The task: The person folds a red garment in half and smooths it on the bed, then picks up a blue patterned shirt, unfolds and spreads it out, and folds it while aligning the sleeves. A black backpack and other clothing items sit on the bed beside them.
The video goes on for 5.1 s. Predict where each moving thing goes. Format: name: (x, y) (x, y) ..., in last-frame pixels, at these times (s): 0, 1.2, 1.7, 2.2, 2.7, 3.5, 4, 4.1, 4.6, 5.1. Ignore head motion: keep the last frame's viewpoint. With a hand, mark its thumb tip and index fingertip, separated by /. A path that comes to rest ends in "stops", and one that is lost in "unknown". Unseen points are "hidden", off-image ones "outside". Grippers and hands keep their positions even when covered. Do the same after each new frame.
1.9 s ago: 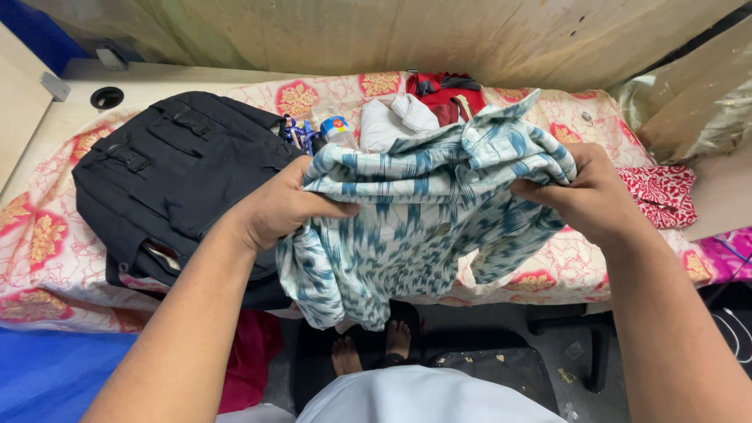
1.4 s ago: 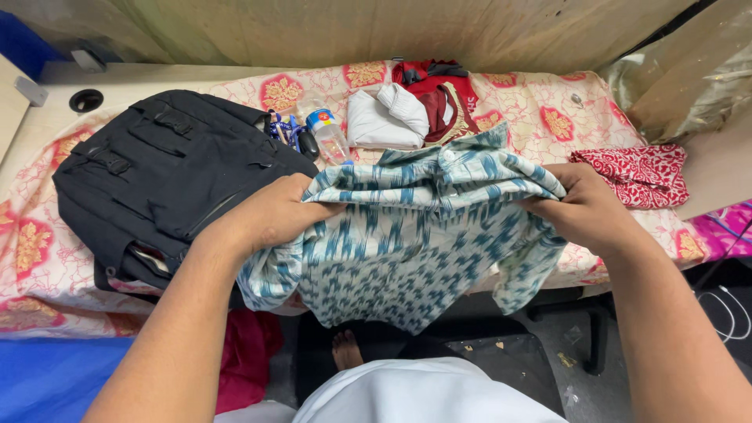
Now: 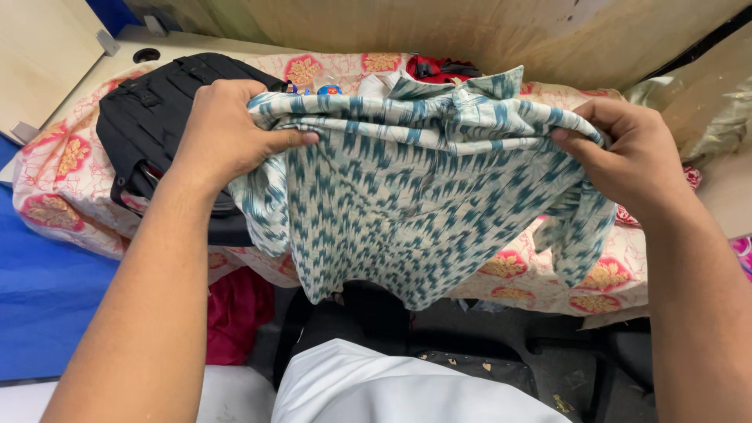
blue patterned shirt: (411, 188) (390, 198) (390, 210) (391, 210) (392, 219) (390, 186) (391, 185) (389, 190) (386, 200) (393, 188)
left hand: (312, 142)/(274, 123) (315, 111)/(306, 98) (327, 143)/(301, 121) (336, 125)/(321, 102) (339, 156)/(332, 143) (326, 110)/(317, 112) (371, 149)/(375, 123) (381, 160)/(387, 129) (376, 185)/(381, 153) (366, 192)/(375, 157)
right hand: (555, 138)/(561, 134) (508, 141)/(517, 125) (499, 187)/(516, 174) (467, 172)/(479, 162) (447, 167)/(449, 159) (460, 112)/(465, 104) (414, 151)/(415, 128) (406, 166)/(405, 133) (406, 184)/(400, 141) (450, 171)/(456, 151)

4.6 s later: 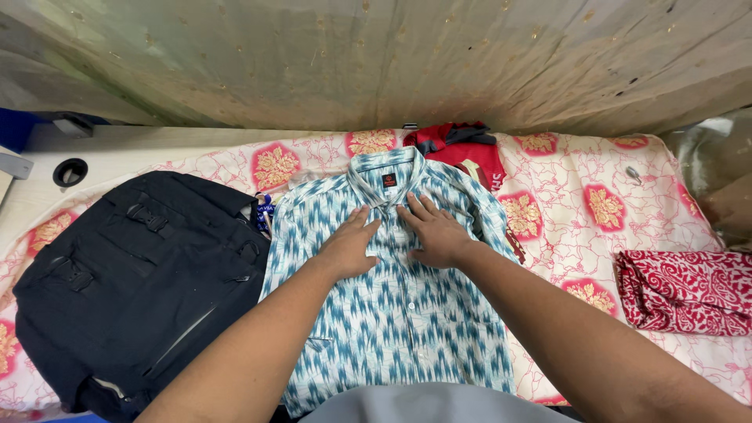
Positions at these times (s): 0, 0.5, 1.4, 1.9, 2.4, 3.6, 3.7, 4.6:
blue patterned shirt: (391, 280) (398, 273) (385, 263) (390, 262) (390, 260) (379, 261) (380, 260) (389, 263)
left hand: (377, 263)/(378, 220) (368, 279)/(371, 231) (379, 313)/(382, 276) (376, 311)/(377, 275) (374, 309)/(376, 272) (376, 351)/(381, 282) stops
right hand: (412, 258)/(399, 206) (463, 251)/(468, 225) (511, 259)/(520, 256) (581, 210)/(584, 218) (599, 184)/(609, 189) (572, 230)/(574, 234) (572, 228)/(574, 230) (546, 229)/(555, 193)

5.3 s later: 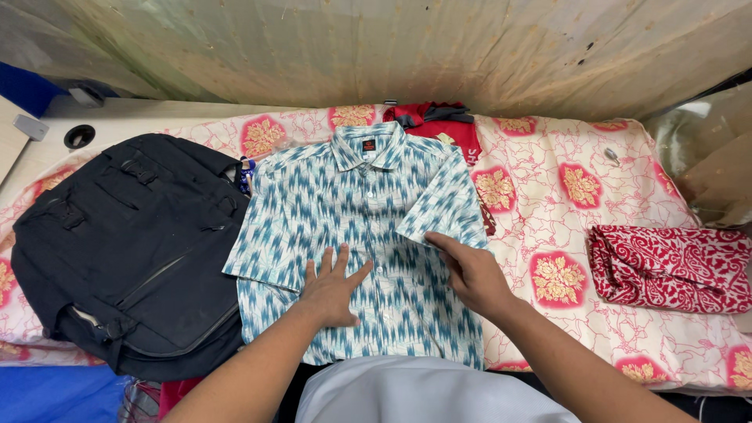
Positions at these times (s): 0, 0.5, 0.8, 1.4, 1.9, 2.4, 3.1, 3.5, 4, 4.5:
blue patterned shirt: (367, 247) (365, 237) (368, 239) (362, 242) (359, 243) (368, 245) (377, 251) (380, 263) (387, 248) (386, 250)
left hand: (359, 322)/(369, 264) (410, 241)/(407, 243) (381, 246)/(377, 245) (387, 301)/(399, 260) (367, 297)/(367, 267) (274, 240)/(228, 231) (313, 183)/(310, 195) (356, 182)/(351, 197) (332, 253)/(323, 233) (331, 223)/(323, 188)
right hand: (449, 262)/(430, 235) (433, 280)/(417, 249) (443, 290)/(436, 265) (448, 291)/(456, 249) (447, 292)/(454, 247) (454, 286)/(461, 244) (391, 252)/(405, 224) (353, 225)/(366, 206) (396, 208)/(393, 218) (404, 221)/(413, 214)

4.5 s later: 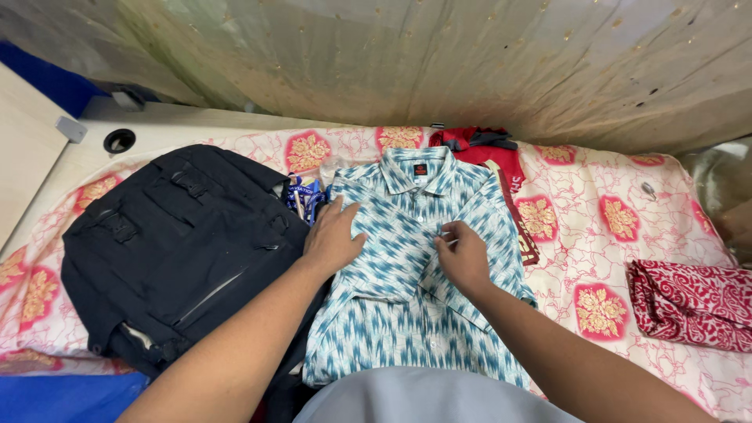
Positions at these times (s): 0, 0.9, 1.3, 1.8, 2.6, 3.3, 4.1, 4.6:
left hand: (364, 239)/(356, 203) (368, 235)/(354, 194) (368, 254)/(355, 206) (364, 288)/(356, 242) (356, 314)/(348, 261) (351, 317)/(344, 264) (352, 333)/(341, 279) (364, 334)/(339, 295)
right hand: (437, 240)/(444, 233) (418, 286)/(417, 259) (431, 295)/(428, 267) (435, 312)/(437, 281) (438, 324)/(442, 283) (443, 332)/(448, 290) (449, 347)/(457, 302) (490, 325)/(504, 307)

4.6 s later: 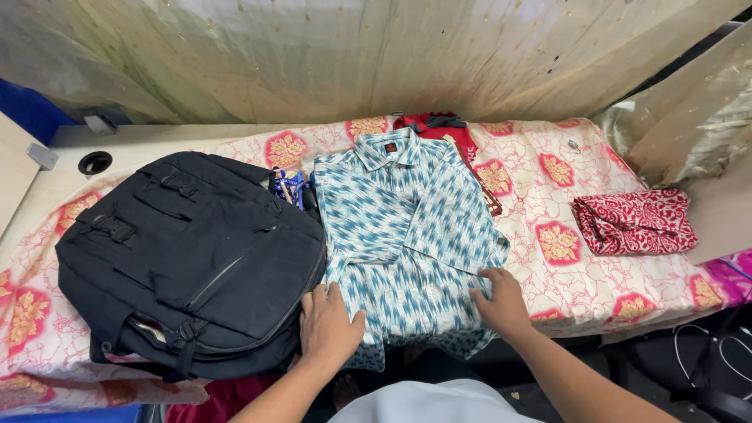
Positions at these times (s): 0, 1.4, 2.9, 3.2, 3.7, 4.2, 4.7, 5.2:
blue patterned shirt: (405, 241) (394, 247) (398, 267) (399, 259) (403, 244) (405, 247) stops
black backpack: (190, 261) (190, 261) (190, 261) (190, 261) (189, 261) (138, 257) (139, 264) (139, 271)
left hand: (362, 314)/(333, 283) (296, 303)/(293, 304) (317, 402)/(320, 405) (307, 377)/(289, 382) (214, 314)/(208, 323) (59, 328)/(64, 345) (152, 307)/(89, 327) (267, 268)/(227, 246)
right hand: (473, 290)/(482, 273) (487, 299)/(487, 311) (483, 382)/(485, 384) (490, 374)/(495, 375) (483, 356)/(493, 361) (468, 352)/(473, 353) (480, 348)/(489, 358) (471, 312)/(481, 325)

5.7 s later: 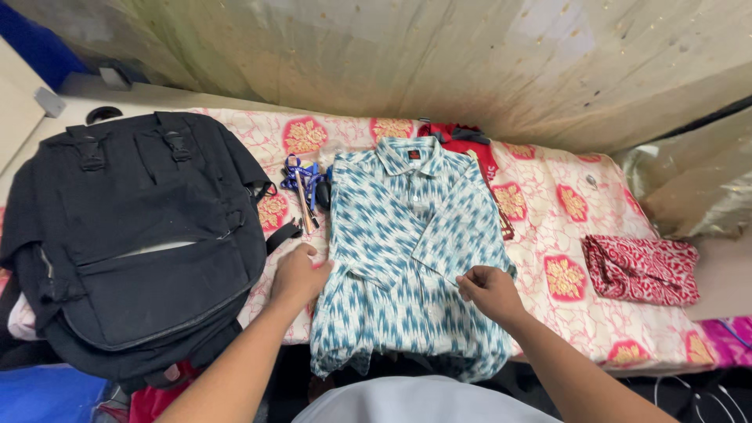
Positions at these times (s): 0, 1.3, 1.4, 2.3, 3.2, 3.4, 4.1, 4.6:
left hand: (331, 263)/(310, 251) (338, 220)/(327, 213) (341, 219)/(333, 210) (341, 321)/(324, 306) (325, 397)/(317, 376) (332, 390)/(320, 387) outside/(345, 419) (354, 378)/(341, 373)
right hand: (458, 277)/(463, 288) (468, 210)/(482, 198) (456, 206)/(468, 194) (375, 190)/(364, 173) (411, 184)/(398, 156) (407, 170)/(394, 145) (411, 161)/(397, 145) (406, 161)/(405, 150)

